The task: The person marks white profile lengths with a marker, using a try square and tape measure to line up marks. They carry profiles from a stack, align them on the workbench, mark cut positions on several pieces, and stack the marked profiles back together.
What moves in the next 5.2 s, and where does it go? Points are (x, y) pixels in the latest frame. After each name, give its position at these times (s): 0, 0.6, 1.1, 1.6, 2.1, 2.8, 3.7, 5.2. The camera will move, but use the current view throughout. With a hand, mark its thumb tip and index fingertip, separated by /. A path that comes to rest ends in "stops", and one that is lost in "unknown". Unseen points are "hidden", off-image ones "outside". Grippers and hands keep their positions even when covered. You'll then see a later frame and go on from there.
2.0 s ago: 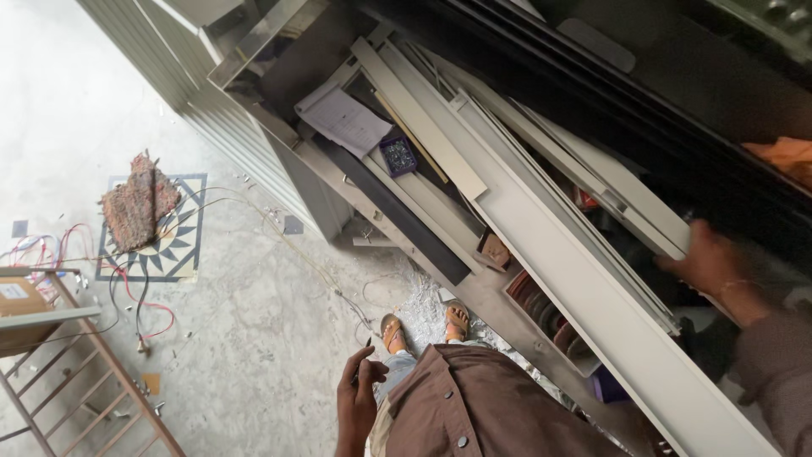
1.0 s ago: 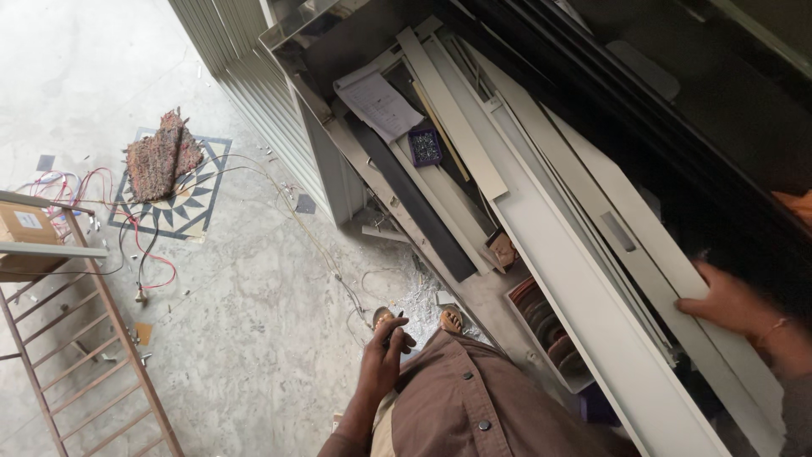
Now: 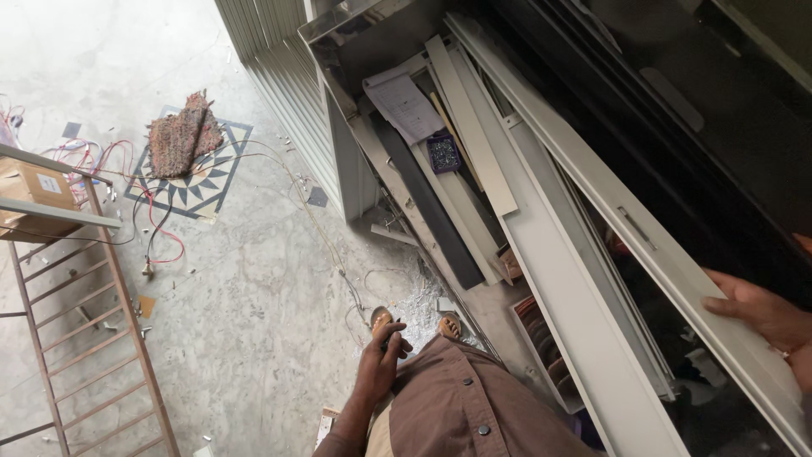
pair of white slotted profiles: (638, 234) (751, 281) (705, 196) (483, 247) (206, 311) (41, 337) outside outside
black marker pen: (393, 328) (410, 319) (430, 307) (318, 297) (109, 324) hidden outside hidden
left hand: (398, 335)/(405, 327) (416, 323)/(423, 316) (436, 304)/(444, 297) (319, 304)/(328, 285) (129, 348)/(139, 335) outside outside outside
right hand: (691, 303)/(686, 282) (722, 378)/(744, 345) (704, 375)/(725, 341) unknown

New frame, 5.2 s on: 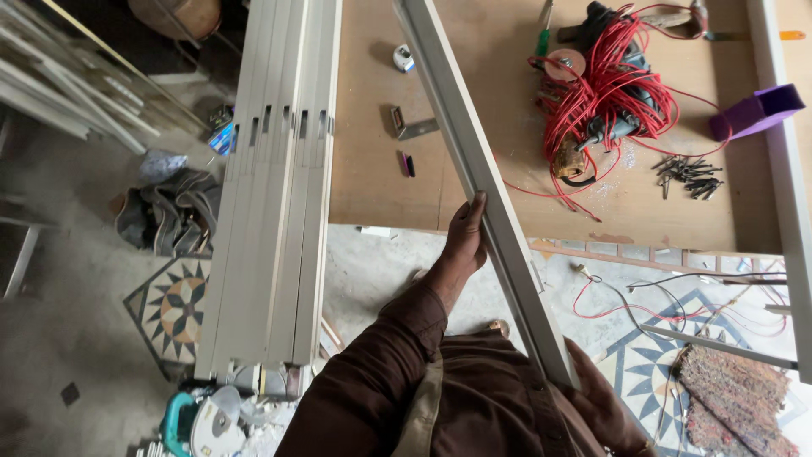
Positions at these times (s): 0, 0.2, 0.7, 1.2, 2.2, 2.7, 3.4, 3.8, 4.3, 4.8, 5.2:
pair of white slotted profiles: (505, 235) (495, 261) (467, 294) (341, 349) (383, 230) (403, 166) (379, 165) (386, 168) (388, 165) (383, 158) (381, 156)
metal try square: (414, 128) (414, 128) (414, 128) (414, 128) (414, 128) (414, 128) (414, 128) (403, 124) (444, 134) stops
left hand: (480, 193)/(493, 197) (468, 208)/(478, 206) (418, 226)/(435, 221) (267, 315)/(284, 287) outside/(203, 454) outside/(350, 454) (371, 446)/(374, 435) (366, 429)/(368, 413) (377, 424)/(379, 412) (379, 423)/(381, 411) (372, 423)/(377, 407)
right hand: (567, 395)/(569, 344) (575, 413)/(568, 358) (550, 427)/(537, 374) (392, 403)/(409, 374) (414, 205)/(394, 193) (409, 157)/(390, 158) (399, 162)/(373, 161) (416, 149)/(404, 123) (456, 156)/(444, 140) (407, 144)/(374, 150) (409, 143)/(376, 147)

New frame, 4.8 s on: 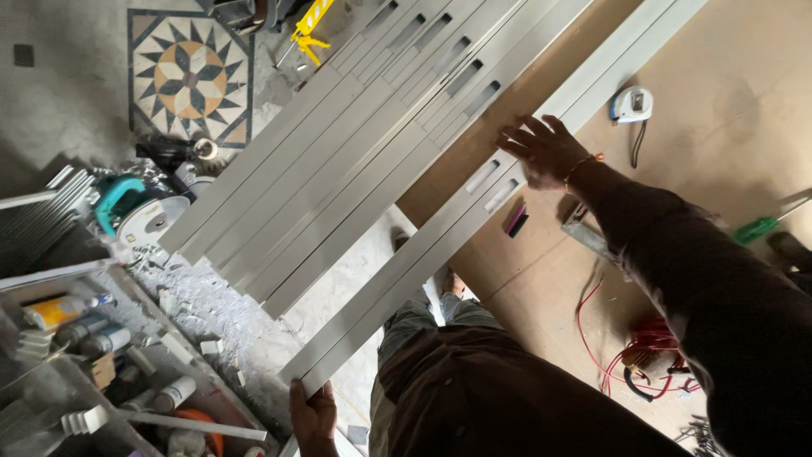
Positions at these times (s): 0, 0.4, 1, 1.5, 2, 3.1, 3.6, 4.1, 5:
black marker pen: hidden hidden hidden hidden (455, 294) (478, 353) hidden hidden (517, 163)
white and blue tape measure: (632, 105) (632, 105) (621, 117) (571, 236) (490, 340) (415, 388) (304, 347) (337, 317) (345, 316)
left hand: (289, 372)/(297, 361) (284, 369)/(297, 356) (265, 434)/(286, 412) (437, 371)/(430, 340) (490, 327)/(494, 301) (446, 394)/(422, 357) (321, 336)/(318, 334) (342, 314)/(338, 313) (352, 312)/(345, 312)
right hand: (532, 167)/(498, 141) (534, 170)/(502, 141) (600, 128)/(617, 98) (573, 239)/(571, 218) (502, 312)/(504, 313) (451, 378)/(459, 360) (640, 126)/(642, 118) unknown

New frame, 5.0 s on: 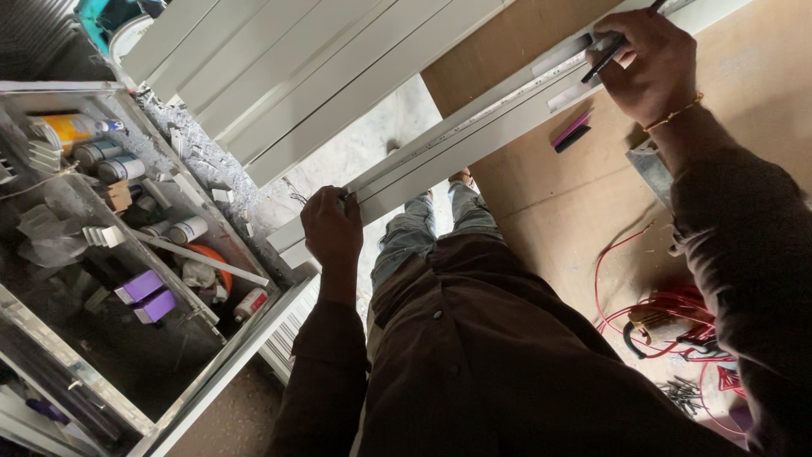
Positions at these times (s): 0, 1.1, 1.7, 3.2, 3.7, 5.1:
black marker pen: (619, 44) (578, 89) (541, 104) (535, 103) (599, 226) (600, 226)
metal try square: (648, 169) (648, 169) (648, 169) (648, 169) (648, 169) (569, 246)
white and blue tape measure: (341, 201) (342, 199) (344, 199) (341, 199) (421, 247) (551, 206)
left hand: (353, 196)/(344, 195) (351, 196)/(344, 194) (352, 196)/(344, 196) (348, 194)/(339, 193) (443, 261)/(437, 242) (540, 237)/(557, 215)
right hand: (595, 45)/(604, 37) (552, 101)/(550, 98) (521, 117)/(515, 104) (514, 121)/(507, 113) (582, 233)/(566, 227) (587, 246)/(577, 228)

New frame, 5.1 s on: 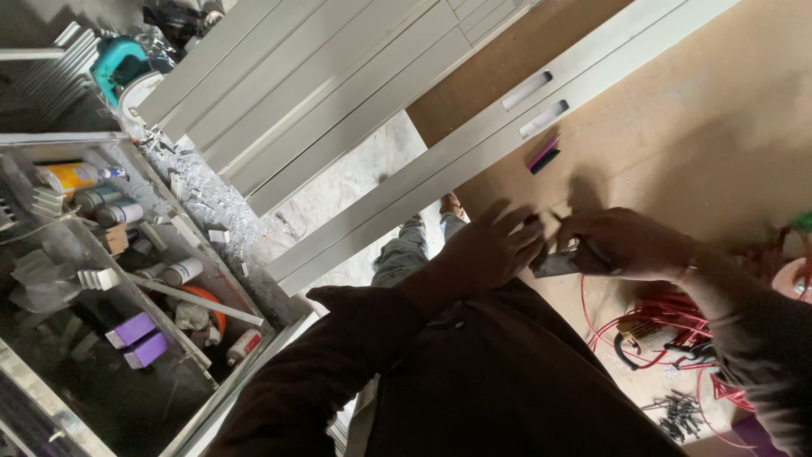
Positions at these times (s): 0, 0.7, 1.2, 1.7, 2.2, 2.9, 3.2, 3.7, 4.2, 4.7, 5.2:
pair of white slotted profiles: (548, 96) (540, 103) (553, 135) (564, 158) (561, 161) (559, 162) (559, 163) (559, 162) (568, 157) stops
black marker pen: (586, 244) (553, 90) (568, 125) (575, 152) (575, 150) (574, 150) (574, 151) (573, 151) (584, 135) (515, 183) (522, 215)
metal try square: (558, 261) (438, 189) (470, 188) (488, 187) (478, 190) stops
white and blue tape measure: (539, 228) (595, 230) stops
left hand: (531, 256)/(545, 234) (457, 243)/(452, 237) (483, 235)/(479, 219) (483, 241)/(485, 201) (480, 243)/(479, 195) (482, 240)/(480, 192) stops
right hand: (576, 263)/(565, 247) (566, 124)/(539, 86) (578, 151)/(552, 121) (585, 167)/(557, 146) (587, 169)/(557, 146) (586, 171)/(557, 147) (586, 170)/(558, 148) (585, 173)/(555, 148) (570, 163)/(563, 130) (507, 186)/(502, 172) (515, 223)/(509, 203)

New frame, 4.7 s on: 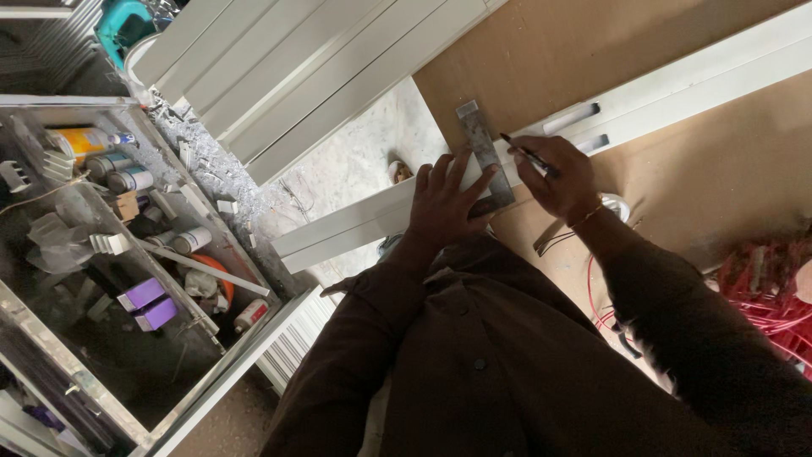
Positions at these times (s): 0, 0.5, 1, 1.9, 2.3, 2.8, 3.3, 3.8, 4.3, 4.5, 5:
pair of white slotted profiles: (590, 128) (590, 128) (590, 128) (597, 114) (624, 112) (675, 191) (511, 383) outside outside outside outside
black marker pen: (530, 156) (535, 191) (578, 188) (574, 245) (466, 222) hidden hidden hidden outside outside outside
metal try square: (487, 161) (489, 162) (487, 159) (568, 191) stops
left hand: (494, 216)/(493, 166) (494, 215)/(495, 165) (490, 215)/(490, 177) (401, 221)/(396, 200) (404, 220)/(411, 210) (508, 310)/(507, 300) (507, 318)/(534, 361) outside outside outside outside
right hand: (521, 159)/(517, 145) (527, 199)/(522, 178) (567, 200)/(558, 190) (563, 242)/(560, 231) (461, 225)/(460, 214) (530, 263)/(540, 253) outside/(431, 443) outside outside outside outside

